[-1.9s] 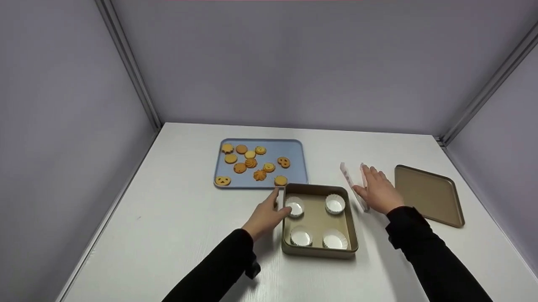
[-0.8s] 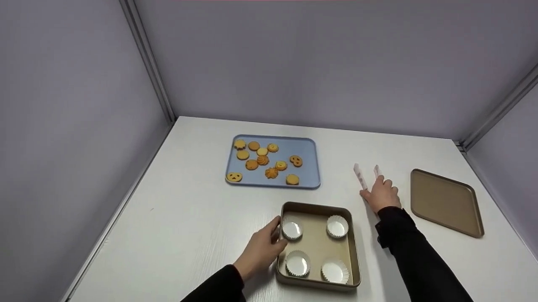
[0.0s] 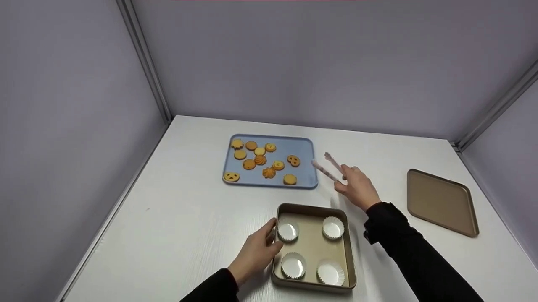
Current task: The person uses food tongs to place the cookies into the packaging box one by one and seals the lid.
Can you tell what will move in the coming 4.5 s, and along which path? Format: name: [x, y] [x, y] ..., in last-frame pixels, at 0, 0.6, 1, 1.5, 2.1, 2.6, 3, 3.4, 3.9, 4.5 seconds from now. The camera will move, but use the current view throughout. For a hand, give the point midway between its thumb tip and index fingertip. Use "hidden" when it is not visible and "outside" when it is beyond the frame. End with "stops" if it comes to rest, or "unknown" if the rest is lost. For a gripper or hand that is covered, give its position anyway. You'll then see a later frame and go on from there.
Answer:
pink food tongs: [331, 170] [303, 177] [300, 182] [304, 182] [311, 180] [312, 192] [323, 211] [323, 217] [318, 220] [317, 202]
square gold tin box: [314, 247] [310, 249] [310, 250] [306, 250] [294, 252] [283, 244] stops
plain round cookie: [290, 179] [290, 179] [290, 179] [293, 177] [297, 175] [294, 189] [304, 210] [305, 218] [301, 222] [301, 224]
left hand: [278, 231] [273, 232] [272, 233] [269, 235] [258, 232] [246, 227] [243, 225] [243, 227] stops
right hand: [337, 177] [309, 189] [307, 192] [309, 189] [316, 187] [321, 197] [333, 214] [334, 222] [330, 224] [322, 205]

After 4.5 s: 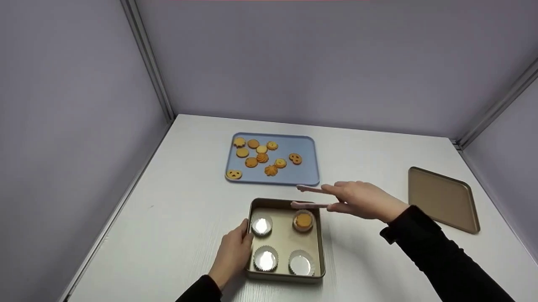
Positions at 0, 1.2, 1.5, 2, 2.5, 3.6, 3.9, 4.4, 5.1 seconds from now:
pink food tongs: [319, 198] [307, 167] [306, 167] [302, 167] [307, 172] [301, 176] [295, 189] [287, 212] [283, 218]
pretzel-shaped cookie: [295, 159] [295, 159] [295, 159] [293, 159] [296, 167] [282, 171] [273, 187] [265, 214] [263, 225]
right hand: [324, 201] [313, 175] [311, 174] [308, 175] [313, 176] [310, 183] [304, 194] [295, 214] [290, 220]

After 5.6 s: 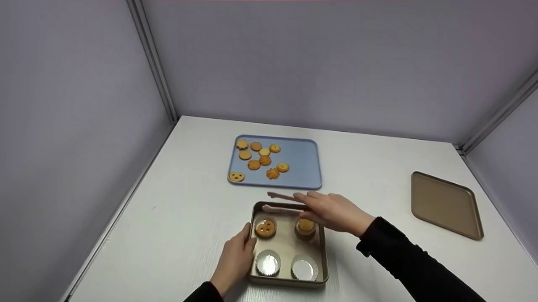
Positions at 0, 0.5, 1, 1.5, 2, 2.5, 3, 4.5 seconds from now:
pink food tongs: [289, 204] [291, 177] [287, 175] [286, 178] [280, 177] [283, 178] [295, 176] [322, 238]
flower-shaped swirl cookie: [272, 174] [272, 174] [272, 174] [272, 174] [270, 174] [272, 176] [282, 174] [298, 238]
right hand: [295, 206] [298, 182] [293, 179] [288, 180] [286, 179] [288, 181] [301, 181] [332, 239]

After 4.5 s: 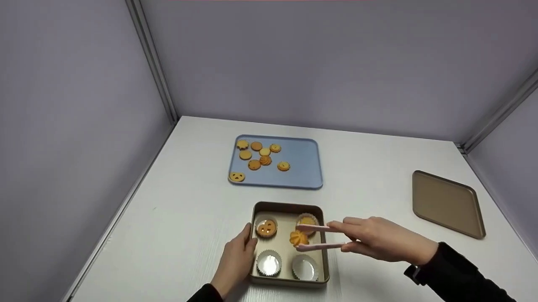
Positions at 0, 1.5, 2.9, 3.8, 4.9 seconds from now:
pink food tongs: [323, 237] [326, 259] [323, 198] [300, 165] [294, 171]
flower-shaped swirl cookie: [298, 238] [307, 264] stops
right hand: [333, 239] [336, 262] [331, 203] [307, 169] [300, 177]

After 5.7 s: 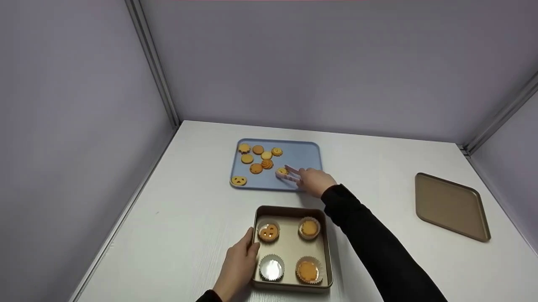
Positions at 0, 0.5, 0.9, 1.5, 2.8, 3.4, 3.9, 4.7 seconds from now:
pink food tongs: [291, 174] [302, 178] [306, 179] [305, 192] [294, 252] [292, 262] [289, 263] [294, 258]
yellow ring swirl cookie: [282, 172] [290, 174] [291, 174] [286, 188] [272, 255] [271, 267] stops
right hand: [298, 179] [308, 182] [313, 183] [315, 197] [304, 252] [302, 262] [300, 264] [303, 257]

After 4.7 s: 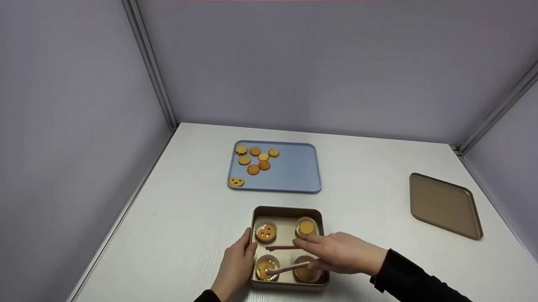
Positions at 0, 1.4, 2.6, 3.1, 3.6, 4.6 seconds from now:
pink food tongs: [291, 257] [357, 184] [363, 189] [365, 198] stops
right hand: [300, 256] [363, 191] [366, 192] [382, 186] [418, 205] [426, 224]

